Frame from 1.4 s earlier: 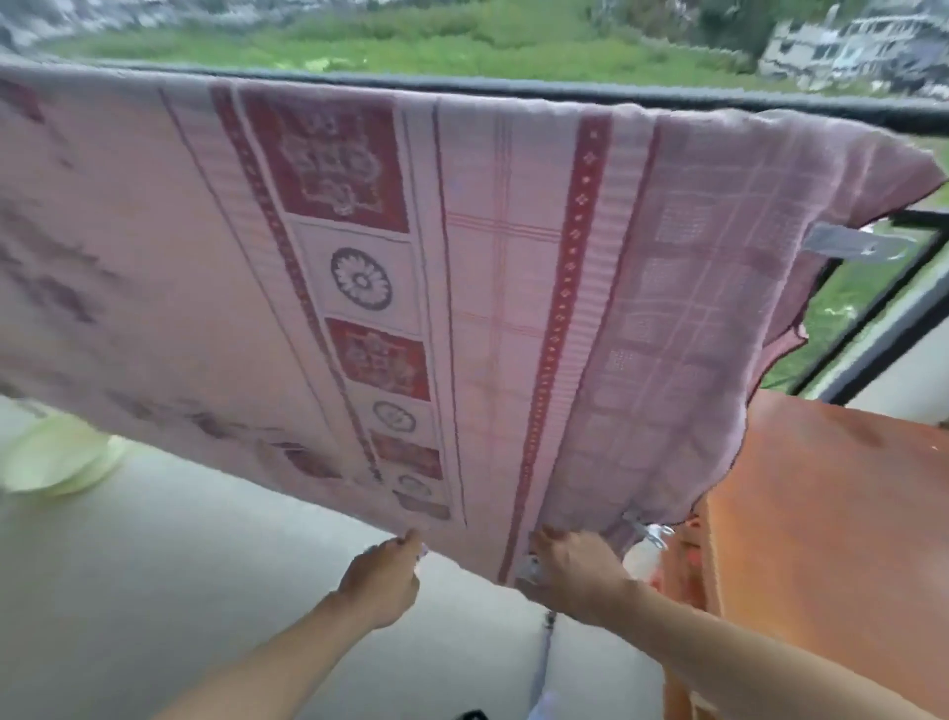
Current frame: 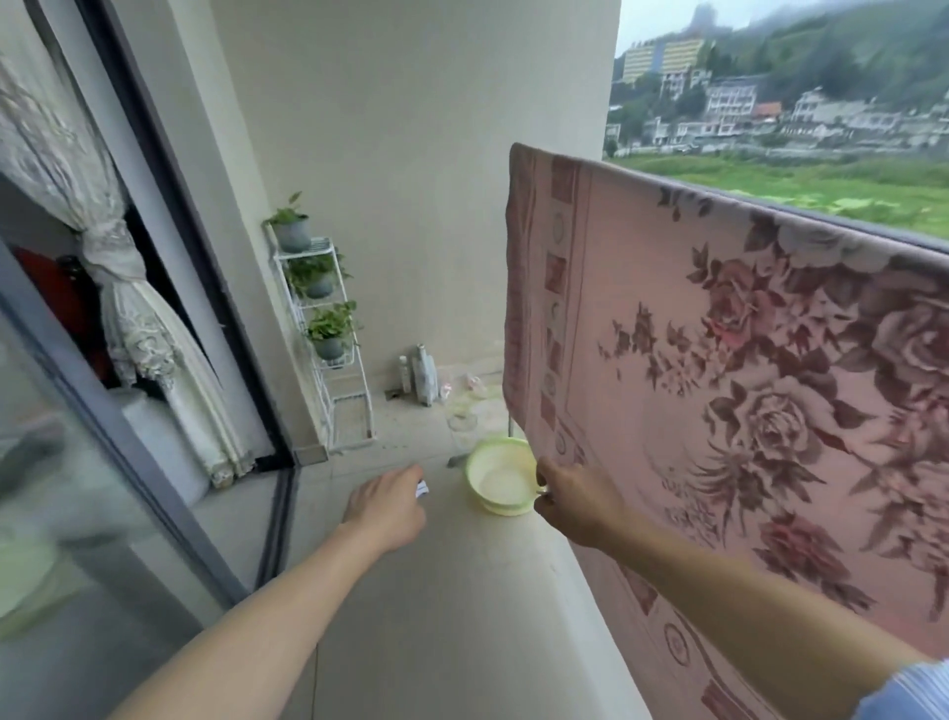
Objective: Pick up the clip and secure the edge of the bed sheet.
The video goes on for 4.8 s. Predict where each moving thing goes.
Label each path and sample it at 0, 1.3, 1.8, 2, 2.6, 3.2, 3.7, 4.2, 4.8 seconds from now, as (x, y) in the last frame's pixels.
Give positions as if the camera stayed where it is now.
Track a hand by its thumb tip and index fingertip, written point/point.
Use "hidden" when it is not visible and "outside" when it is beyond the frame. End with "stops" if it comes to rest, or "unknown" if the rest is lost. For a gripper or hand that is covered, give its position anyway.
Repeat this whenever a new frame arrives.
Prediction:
light grey plastic clip: hidden (472, 258) (501, 217) (513, 213) (544, 155) (546, 149) (556, 144) (545, 144) (554, 145)
light grey plastic clip: (421, 488) (423, 241) (477, 191) (501, 181) (522, 158) (515, 153) (507, 162) (510, 164) (516, 165)
pink patterned bed sheet: (741, 401) (741, 401) (741, 401) (741, 401) (464, 165) (467, 165) (473, 172) (472, 167) (480, 176)
left hand: (406, 504)/(415, 487) (421, 244)/(418, 245) (476, 196)/(476, 196) (504, 187)/(503, 186) (519, 164)/(520, 163) (517, 155)/(516, 156) (504, 162)/(507, 164) (513, 166)/(507, 167) (517, 168)/(514, 166)
right hand: (543, 492)/(547, 479) (462, 251)/(465, 249) (488, 204)/(490, 200) (496, 197)/(498, 193) (511, 144)/(517, 139) (516, 139)/(516, 138) (521, 145)/(524, 144) (507, 145)/(517, 142) (526, 125)/(524, 137)

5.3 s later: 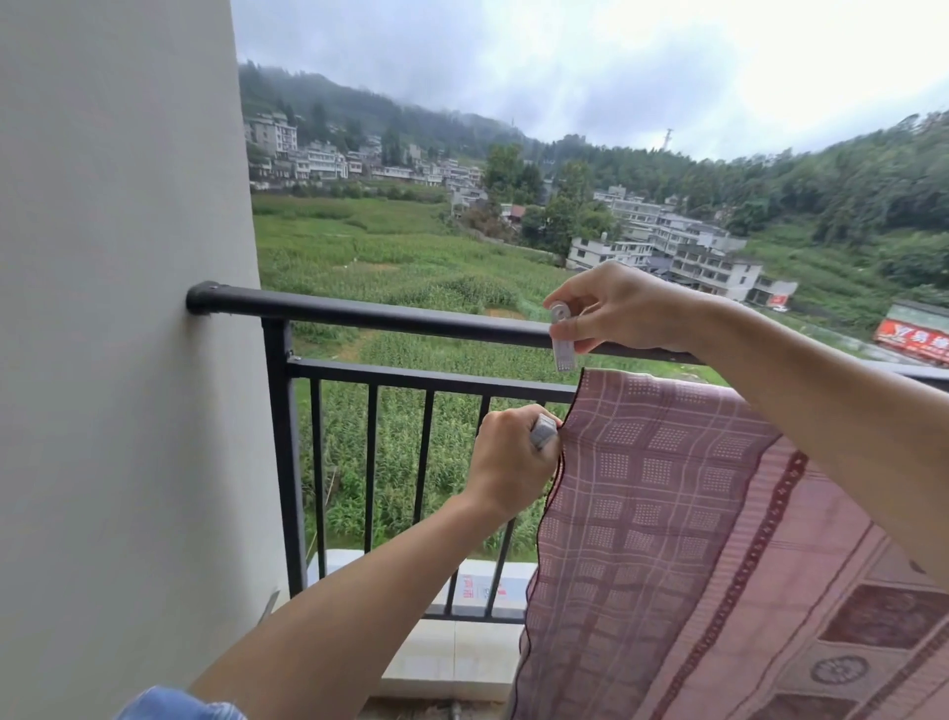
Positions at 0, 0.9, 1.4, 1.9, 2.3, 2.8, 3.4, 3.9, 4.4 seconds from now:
light grey plastic clip: (562, 338) (574, 396) (569, 394) (562, 368) (562, 368) hidden hidden hidden hidden
light grey plastic clip: (541, 432) (525, 421) (525, 426) (451, 609) outside outside (552, 657) (569, 655) (535, 640)
pink patterned bed sheet: (727, 564) (727, 564) (729, 571) (746, 634) (746, 634) (746, 634) (632, 592) (621, 580) (641, 586)
left hand: (547, 438)/(546, 452) (572, 425)/(565, 432) (574, 434)/(563, 435) (382, 529)/(383, 542) (395, 694)/(405, 712) outside (542, 706)/(528, 710) (522, 669)/(522, 669) (517, 669)/(523, 657)
right hand: (548, 336)/(541, 317) (557, 388)/(551, 376) (568, 403)/(557, 385) (487, 444)/(479, 432) outside outside (563, 658)/(567, 649) (580, 660)/(582, 647) (549, 648)/(546, 627)

